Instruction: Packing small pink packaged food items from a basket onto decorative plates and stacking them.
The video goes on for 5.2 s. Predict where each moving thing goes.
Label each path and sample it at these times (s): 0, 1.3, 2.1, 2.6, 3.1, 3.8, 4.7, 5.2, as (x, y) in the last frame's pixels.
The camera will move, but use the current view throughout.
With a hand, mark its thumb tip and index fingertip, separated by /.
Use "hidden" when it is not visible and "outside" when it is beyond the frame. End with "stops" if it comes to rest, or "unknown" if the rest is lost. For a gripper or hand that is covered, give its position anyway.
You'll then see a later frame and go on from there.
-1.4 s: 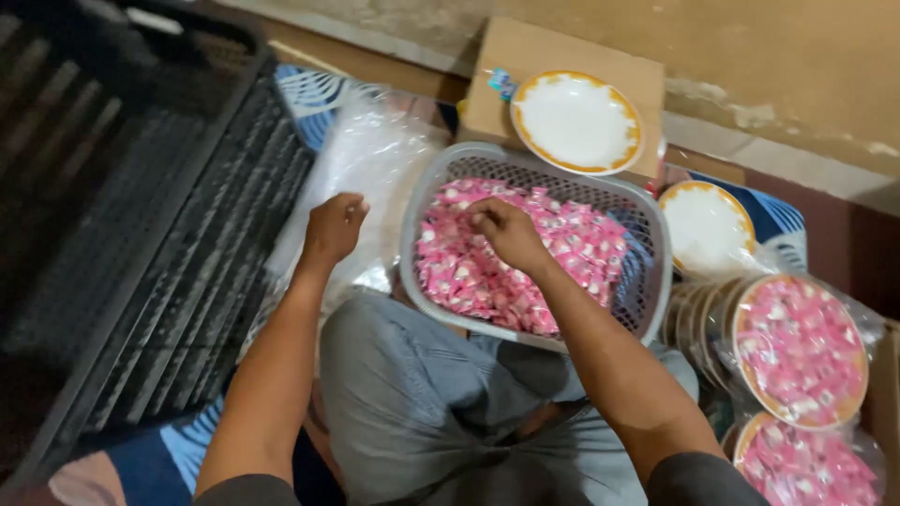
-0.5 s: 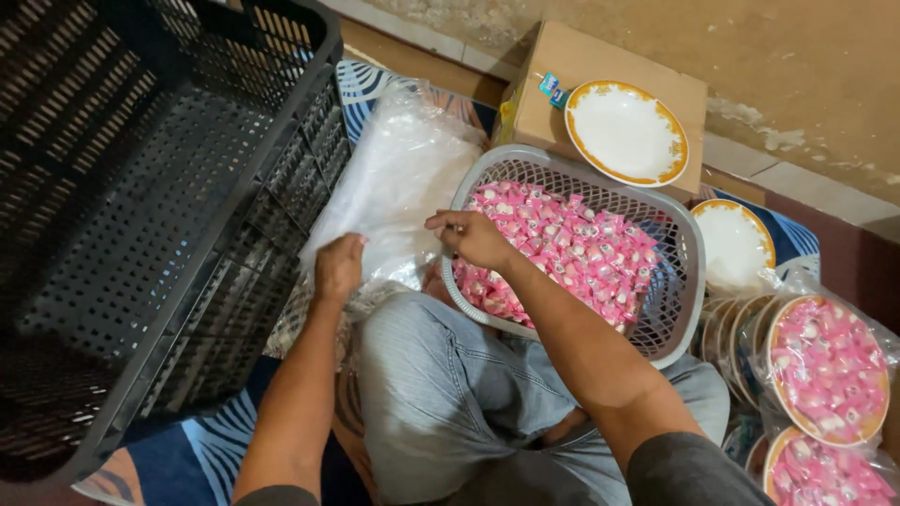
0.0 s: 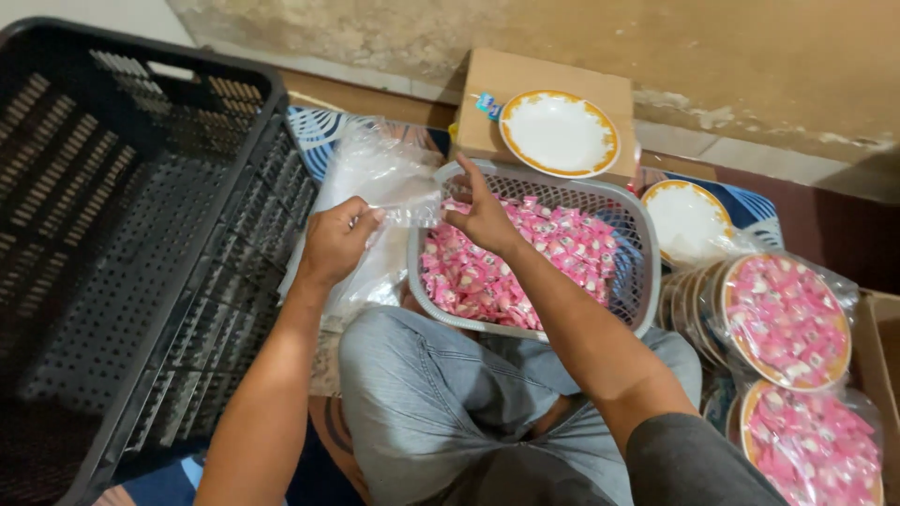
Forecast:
white plate with gold rim: (558, 134) (558, 134) (558, 134) (564, 147) (577, 260) (506, 262) (481, 271) (503, 294)
clear plastic bag: (394, 190) (505, 158) (475, 192) (455, 178) (441, 187) (437, 201) (446, 199) (471, 205)
left hand: (381, 213)/(374, 231) (471, 180)/(423, 137) (457, 230)/(453, 229) (444, 206)/(442, 209) (431, 211)/(427, 216) (422, 235)/(427, 231) (425, 251)/(425, 245) (450, 258)/(450, 256)
right hand: (441, 216)/(457, 154) (571, 199)/(567, 184) (597, 172)/(570, 188) (602, 174)/(600, 175) (654, 249)/(644, 253) (581, 263)/(567, 252) (582, 234)/(556, 252) (566, 207)/(565, 210)

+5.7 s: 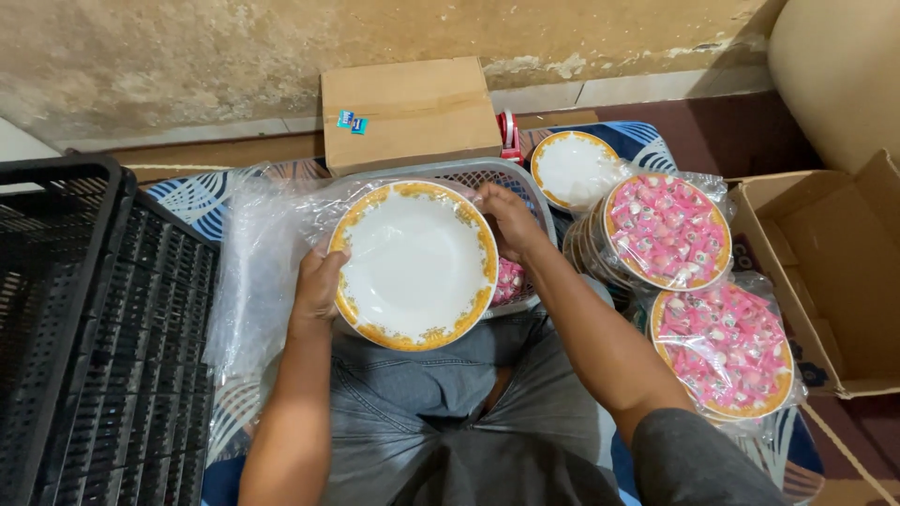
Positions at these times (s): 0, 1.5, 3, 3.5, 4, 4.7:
white plate with gold rim: (413, 264) (414, 247) (403, 178) (422, 148) (408, 135) (410, 128)
clear plastic bag: (382, 225) (412, 241) (403, 184) (422, 154) (408, 142) (409, 141)
left hand: (345, 250)/(345, 236) (336, 232)/(348, 230) (332, 187)/(337, 188) (373, 172)/(360, 152) (357, 175)/(344, 164) (403, 298)/(407, 281)
right hand: (476, 202)/(478, 203) (491, 212)/(500, 222) (465, 195)/(465, 177) (471, 164)/(477, 156) (462, 150)/(462, 157) (451, 307)/(446, 283)

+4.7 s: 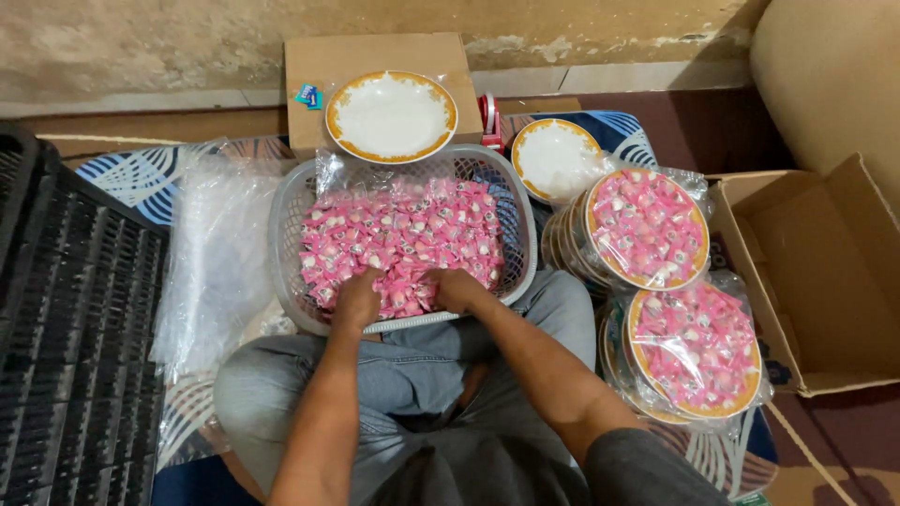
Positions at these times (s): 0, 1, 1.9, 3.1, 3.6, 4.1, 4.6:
few pink wrapped candies: hidden (355, 267) (368, 144) (376, 128) stops
few pink wrapped candies: hidden (457, 264) (422, 140) (405, 105) stops
few pink wrapped candies: hidden hidden hidden hidden (441, 274) (456, 259) (461, 253)
left hand: (379, 294)/(383, 275) (367, 279)/(361, 263) (366, 153)/(358, 142) (369, 283)/(374, 276) (357, 271)/(360, 261) (353, 276)/(359, 257) (366, 279)/(360, 259)
right hand: (429, 303)/(423, 277) (449, 255)/(446, 250) (421, 147)/(430, 125) (443, 295)/(441, 287) (450, 280)/(433, 271) (467, 270)/(457, 246) (459, 265)/(462, 239)

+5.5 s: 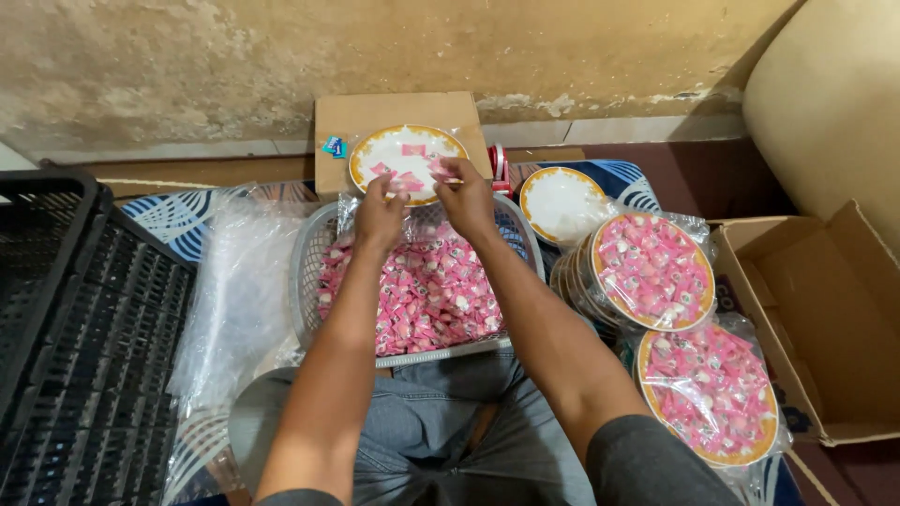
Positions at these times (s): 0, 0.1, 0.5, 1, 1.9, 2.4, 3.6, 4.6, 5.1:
few pink wrapped candies: (398, 186) (402, 186) (418, 179) (418, 179) (418, 179) (418, 179) hidden hidden hidden
few pink wrapped candies: (440, 170) (430, 176) (420, 148) (420, 148) (420, 148) (420, 148) hidden hidden hidden
left hand: (403, 196)/(388, 177) (405, 196)/(392, 168) (389, 298)/(383, 283) (404, 333)/(407, 323) (397, 316)/(396, 294) (383, 309)/(382, 301) (406, 325)/(402, 292) (408, 326)/(407, 309) (409, 331)/(416, 312)
right hand: (438, 185)/(444, 161) (438, 189)/(439, 156) (467, 286)/(467, 272) (449, 316)/(438, 303) (459, 325)/(451, 296) (468, 299)/(466, 282) (440, 302)/(436, 281) (454, 297)/(450, 288) (458, 297)/(460, 289)

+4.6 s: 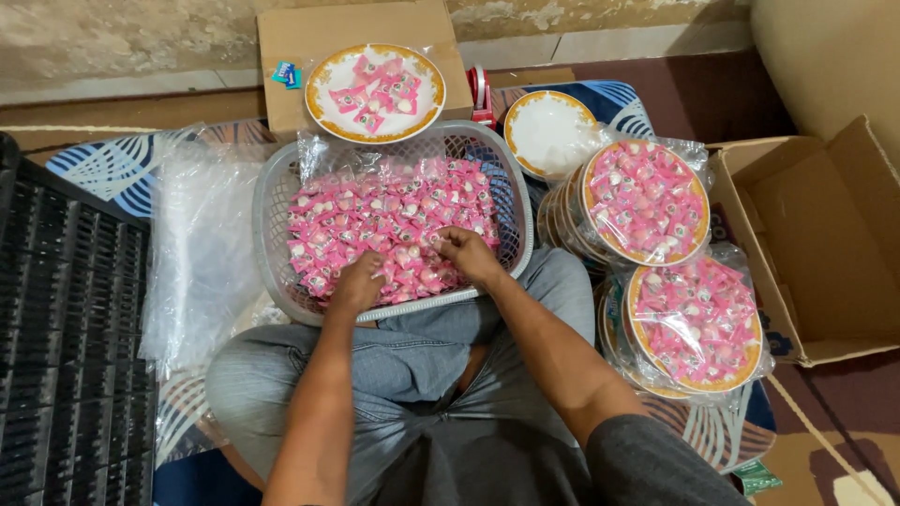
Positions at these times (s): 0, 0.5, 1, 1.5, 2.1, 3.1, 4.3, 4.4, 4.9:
few pink wrapped candies: (442, 245) (442, 242) (444, 242) (428, 134) (444, 167) hidden hidden hidden hidden
few pink wrapped candies: hidden hidden hidden hidden hidden hidden (345, 257) (342, 251) (358, 108)
few pink wrapped candies: hidden hidden hidden hidden hidden hidden (456, 231) (455, 228) (408, 109)
left hand: (385, 280)/(383, 262) (387, 285)/(393, 264) (376, 269)/(374, 262) (375, 171)/(381, 164) (385, 240)/(384, 245) (354, 285)/(350, 262) (342, 252)/(348, 239) (335, 253)/(335, 237) (364, 114)/(334, 97)
right hand: (432, 249)/(428, 239) (437, 247)/(439, 238) (440, 246)/(441, 234) (430, 142)/(435, 130) (446, 171)/(449, 162) (454, 268)/(456, 235) (457, 235)/(454, 223) (460, 232)/(459, 220) (402, 111)/(420, 97)

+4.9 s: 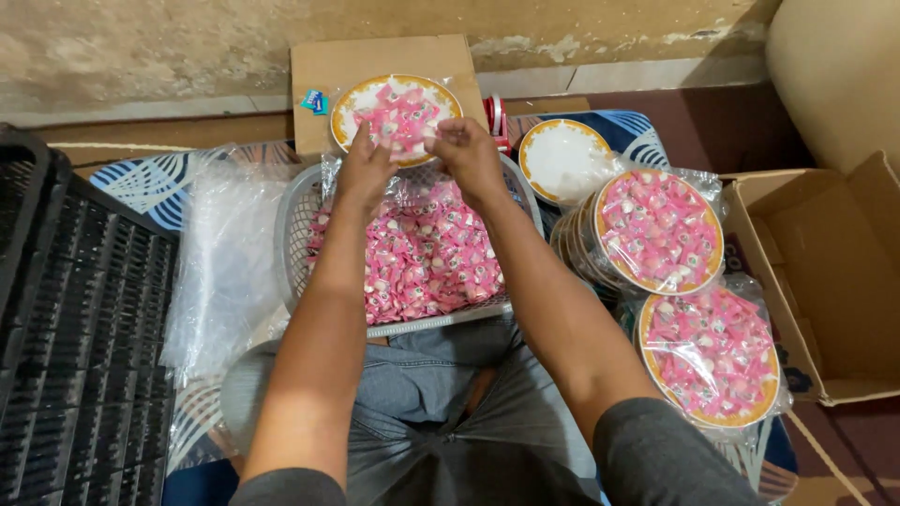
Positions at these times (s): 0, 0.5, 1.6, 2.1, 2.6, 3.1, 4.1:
few pink wrapped candies: hidden hidden (379, 274) (362, 220) (387, 132) hidden hidden
few pink wrapped candies: hidden hidden (470, 260) (462, 204) (425, 130) hidden hidden
left hand: (387, 142)/(360, 126) (388, 303)/(370, 266) (378, 276)/(373, 263) (359, 227)/(353, 216) (376, 143)/(363, 125) (383, 304)/(370, 270) (372, 301)/(375, 290)
right hand: (423, 140)/(439, 127) (458, 286)/(462, 262) (472, 254)/(467, 247) (465, 196)/(466, 194) (440, 130)/(449, 129) (467, 276)/(467, 269) (477, 291)/(483, 286)

